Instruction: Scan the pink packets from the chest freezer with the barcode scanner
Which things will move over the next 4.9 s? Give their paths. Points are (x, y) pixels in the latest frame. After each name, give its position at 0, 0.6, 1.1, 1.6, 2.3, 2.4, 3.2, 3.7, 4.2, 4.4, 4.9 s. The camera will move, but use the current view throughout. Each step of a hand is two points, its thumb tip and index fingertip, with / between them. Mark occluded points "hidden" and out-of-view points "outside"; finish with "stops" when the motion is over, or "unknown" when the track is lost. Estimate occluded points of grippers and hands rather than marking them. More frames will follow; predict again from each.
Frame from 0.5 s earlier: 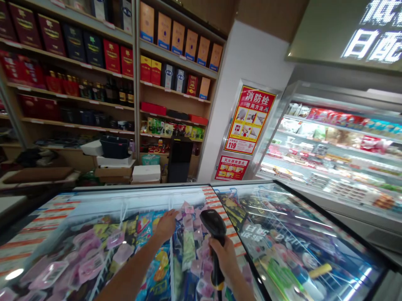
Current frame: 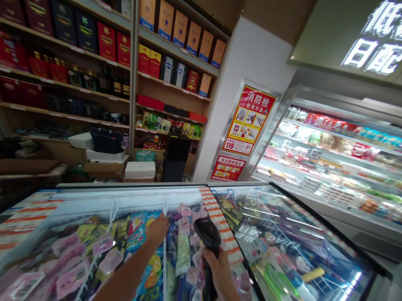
black barcode scanner: (209, 237) (182, 258) (184, 269) (209, 255) (231, 265) (234, 267) (225, 273) (176, 285) (178, 280) (194, 269) (224, 262)
pink packet: hidden (150, 217) (152, 216) (146, 244) (96, 260) (96, 260) hidden hidden hidden hidden hidden
pink packet: hidden hidden hidden hidden hidden hidden (175, 261) (141, 227) (137, 222) (134, 239) (108, 270)
left hand: (162, 224)/(169, 226) (148, 207)/(148, 216) (151, 206)/(151, 214) (151, 239)/(150, 242) (71, 282)/(90, 261) (87, 275)/(100, 253) (174, 269)/(178, 260) (132, 236)/(136, 224) (128, 231)/(132, 219) (122, 249)/(131, 234) (89, 279)/(108, 259)
right hand: (202, 249)/(204, 258) (177, 272)/(175, 276) (177, 288)/(173, 299) (202, 266)/(200, 277) (226, 272)/(224, 283) (228, 272)/(227, 285) (219, 287)/(218, 297) outside (170, 299)/outside (186, 284)/outside (218, 270)/(217, 284)

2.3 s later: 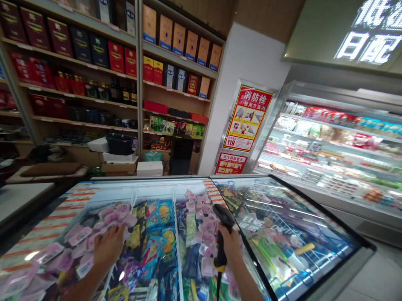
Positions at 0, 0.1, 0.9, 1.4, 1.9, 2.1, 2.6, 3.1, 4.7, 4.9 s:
black barcode scanner: (224, 221) (225, 222) (219, 224) (186, 225) (187, 222) (197, 218) (219, 219) (239, 224) (209, 220) (222, 221)
pink packet: hidden hidden (185, 229) (159, 202) (156, 198) (154, 211) (139, 230) (139, 230) hidden hidden
left hand: (117, 234)/(126, 225) (127, 230)/(132, 219) (184, 233)/(187, 228) (154, 207)/(155, 200) (150, 204)/(152, 196) (147, 216)/(152, 208) (128, 234)/(137, 224) (196, 226)/(198, 221) (138, 221)/(143, 224) (139, 222)/(144, 221)
right hand: (219, 224)/(219, 232) (221, 224)/(221, 233) (215, 231)/(214, 238) (183, 234)/(182, 240) (183, 230)/(182, 239) (192, 226)/(191, 236) (214, 223)/(214, 233) (234, 225)/(234, 237) (204, 225)/(204, 235) (217, 225)/(218, 235)

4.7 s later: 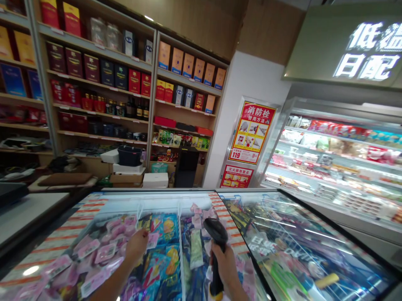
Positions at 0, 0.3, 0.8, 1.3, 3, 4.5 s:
black barcode scanner: (217, 237) (231, 239) (243, 246) (227, 249) (197, 238) (135, 258)
left hand: (145, 235)/(149, 238) (146, 236)/(150, 235) (204, 270)/(209, 259) unknown
right hand: (212, 242)/(211, 253) (226, 243)/(226, 254) (239, 250)/(239, 262) (223, 257)/(223, 267) (191, 250)/(192, 245) (207, 233)/(207, 233)

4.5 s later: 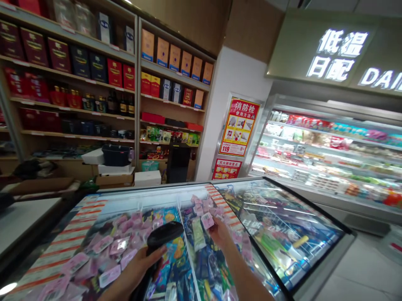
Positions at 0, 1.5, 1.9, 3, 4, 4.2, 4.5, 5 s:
black barcode scanner: (161, 238) (139, 214) (138, 218) (161, 229) (129, 229) (118, 232) (117, 231) (149, 227)
pink packet: (207, 221) (165, 230) (165, 230) hidden hidden hidden hidden hidden
pink packet: hidden hidden hidden (201, 205) (175, 228) (166, 236) stops
left hand: (168, 243)/(162, 263) (150, 219)/(142, 230) (151, 225)/(143, 235) (170, 243)/(158, 257) (141, 235)/(130, 250) (131, 238)/(118, 256) (131, 237)/(118, 256) (157, 237)/(148, 249)

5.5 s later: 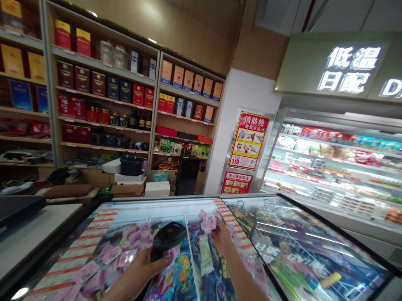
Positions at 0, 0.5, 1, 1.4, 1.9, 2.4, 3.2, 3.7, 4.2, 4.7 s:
black barcode scanner: (166, 238) (162, 237) (165, 233) (167, 229) (163, 228) (142, 234) (150, 232) (160, 223) (176, 217) (177, 226)
pink packet: (210, 222) (209, 222) (208, 221) (208, 220) (205, 222) (183, 252) hidden hidden hidden hidden
left hand: (174, 255)/(166, 263) (168, 255)/(158, 266) (171, 247)/(162, 257) (173, 244)/(164, 256) (169, 242)/(162, 250) (152, 244)/(141, 255) (158, 241)/(148, 253) (169, 231)/(160, 239) (183, 227)/(176, 230) (184, 239)/(175, 248)
right hand: (217, 218)/(214, 219) (214, 218)/(212, 219) (215, 216)/(212, 218) (215, 216)/(212, 215) (212, 219)/(209, 218) (187, 242)/(187, 241) (210, 232)/(204, 228) (212, 235)/(206, 235) (208, 217)/(206, 220) (214, 214)/(210, 217)

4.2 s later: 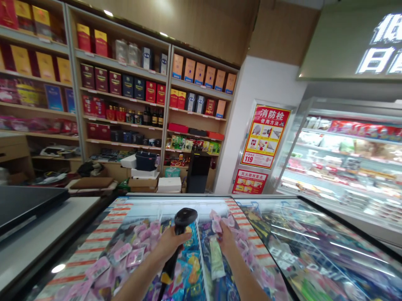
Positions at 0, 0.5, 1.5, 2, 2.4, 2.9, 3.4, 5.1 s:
black barcode scanner: (184, 220) (185, 233) (174, 227) (163, 227) (168, 226) (173, 223) (173, 224) (162, 227)
pink packet: (217, 226) (221, 225) (216, 236) (199, 244) (187, 249) stops
pink packet: hidden hidden hidden hidden hidden (211, 229) (214, 228) (192, 241)
left hand: (191, 233)/(184, 235) (193, 249)/(183, 258) (184, 240)/(175, 246) (173, 234)/(166, 245) (177, 234)/(169, 243) (181, 235)/(173, 243) (182, 236)/(175, 242) (170, 238)/(160, 249)
right hand: (220, 220)/(217, 223) (226, 218)/(222, 221) (220, 229)/(218, 234) unknown

